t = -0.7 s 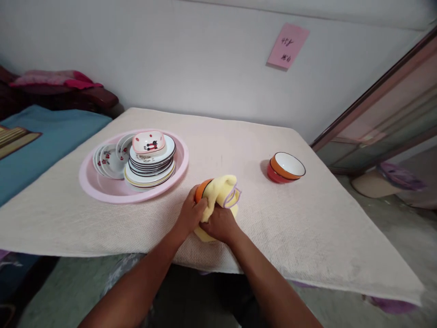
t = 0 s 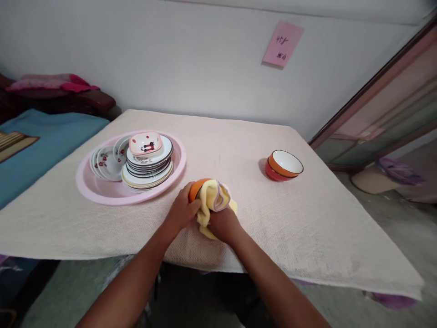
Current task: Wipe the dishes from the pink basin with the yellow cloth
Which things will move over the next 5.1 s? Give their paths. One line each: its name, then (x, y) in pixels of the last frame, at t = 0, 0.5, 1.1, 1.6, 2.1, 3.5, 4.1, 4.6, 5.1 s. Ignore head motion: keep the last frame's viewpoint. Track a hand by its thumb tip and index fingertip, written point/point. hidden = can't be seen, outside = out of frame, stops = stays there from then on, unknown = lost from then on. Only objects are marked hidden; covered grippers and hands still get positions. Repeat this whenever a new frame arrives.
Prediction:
yellow cloth: (214, 202) (217, 206) (222, 223) (218, 228) (213, 233) (221, 209) (240, 193) (231, 193) (231, 202)
orange bowl with white inside: (200, 192) (196, 189) (211, 204) (217, 193) (207, 206) (209, 195) (210, 201) (206, 200) (212, 197)
left hand: (198, 200)/(200, 184) (198, 198)/(198, 179) (214, 214)/(214, 190) (209, 209)/(208, 187) (214, 215)/(212, 202) (215, 213)/(210, 191) (201, 209)/(205, 188) (193, 205)/(197, 187) (200, 201)/(198, 186)
right hand: (204, 219)/(200, 214) (225, 198)/(230, 192) (218, 197)/(217, 187) unknown

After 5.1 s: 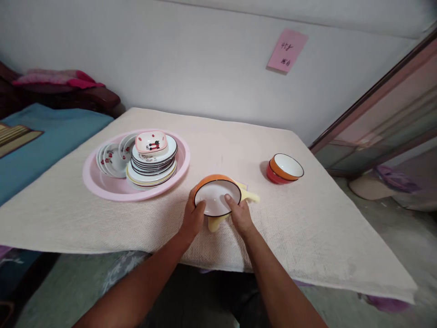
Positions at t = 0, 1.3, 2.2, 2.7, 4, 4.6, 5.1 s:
yellow cloth: (234, 202) (230, 206) (227, 217) (223, 215) hidden (207, 207) (207, 211)
orange bowl with white inside: (216, 196) (211, 189) (216, 176) (306, 148) (293, 163) stops
left hand: (204, 200)/(201, 186) (200, 191)/(202, 194) (209, 188)/(208, 193) (292, 153)/(291, 154) (270, 171)/(269, 169) unknown
right hand: (227, 195)/(223, 191) (216, 200)/(217, 189) (235, 212)/(229, 207) (227, 212)/(227, 209) unknown

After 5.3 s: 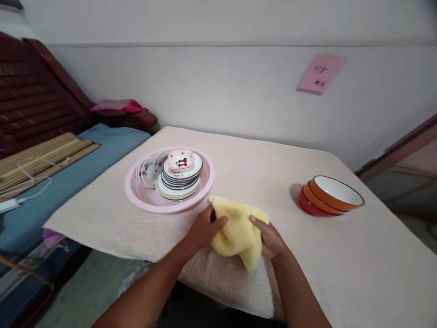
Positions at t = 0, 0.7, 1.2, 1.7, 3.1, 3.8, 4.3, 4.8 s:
yellow cloth: (237, 231) (234, 235) (233, 234) (233, 234) (252, 226) (244, 218) (241, 220) (247, 227)
pink square dish with black cat picture: (180, 160) (180, 160) (180, 161) (175, 155) (236, 214) (224, 209) (222, 208) (230, 213)
left hand: (225, 219)/(223, 213) (177, 164)/(171, 166) (172, 162)/(168, 159) (168, 151)/(164, 150) (237, 228)/(237, 206) (227, 218)/(230, 204) (218, 207)/(229, 204) (225, 210)/(231, 206)
right hand: (248, 217)/(239, 212) (243, 218)/(238, 215) (243, 218)/(238, 215) (242, 218)/(236, 217) (250, 216)/(246, 212) (226, 230)/(221, 218) (222, 234)/(222, 213) (237, 227)/(235, 215)

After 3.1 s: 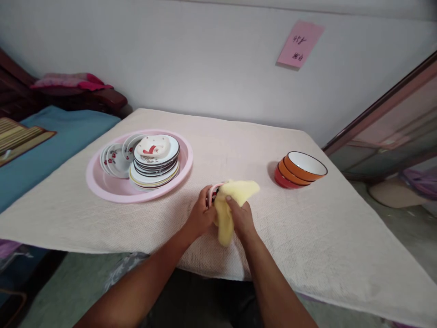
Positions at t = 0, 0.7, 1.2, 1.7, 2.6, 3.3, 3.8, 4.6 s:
yellow cloth: (231, 204) (222, 197) (219, 200) (226, 206) (207, 219) (211, 219) (224, 213) (225, 217)
pink square dish with black cat picture: (214, 195) (201, 191) (198, 190) (207, 194) (217, 216) (203, 193) (215, 190) (216, 188)
left hand: (216, 208)/(216, 187) (206, 199)/(208, 185) (195, 189)/(207, 186) (202, 192)/(209, 188) (210, 195)/(214, 200) (189, 184)/(196, 185) (208, 193)/(207, 199) (213, 198)/(212, 198)
right hand: (228, 195)/(225, 192) (205, 211)/(200, 201) (202, 216)/(201, 195) (216, 207)/(214, 196) (228, 192)/(214, 201) (210, 205)/(209, 195) (223, 199)/(224, 190) (219, 202)/(220, 194)

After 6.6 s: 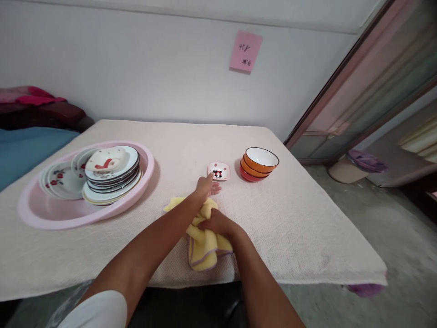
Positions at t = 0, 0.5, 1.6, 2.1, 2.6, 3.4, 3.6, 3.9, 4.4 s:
yellow cloth: (203, 237) (185, 220) (175, 222) (177, 222) (183, 225) (184, 229) (189, 216) (189, 212) (187, 208)
cream square dish with red picture: (106, 161) (106, 161) (106, 161) (109, 163) (144, 189) (172, 205) (168, 201) (172, 205) (165, 206)
left hand: (214, 173)/(216, 179) (155, 208)/(162, 211) (85, 166)/(85, 174) (98, 168)/(93, 167) (126, 186)/(122, 186) (152, 193)/(170, 190) (145, 191)/(167, 188) (158, 193)/(177, 192) (158, 198)/(173, 194)
right hand: (201, 227)/(198, 219) (192, 200)/(187, 199) (181, 207)/(179, 202) (182, 209)/(180, 205) (189, 205)/(186, 202) (188, 201)/(189, 195) (199, 197)/(199, 193) (188, 206)/(190, 199) (165, 226)/(164, 210)

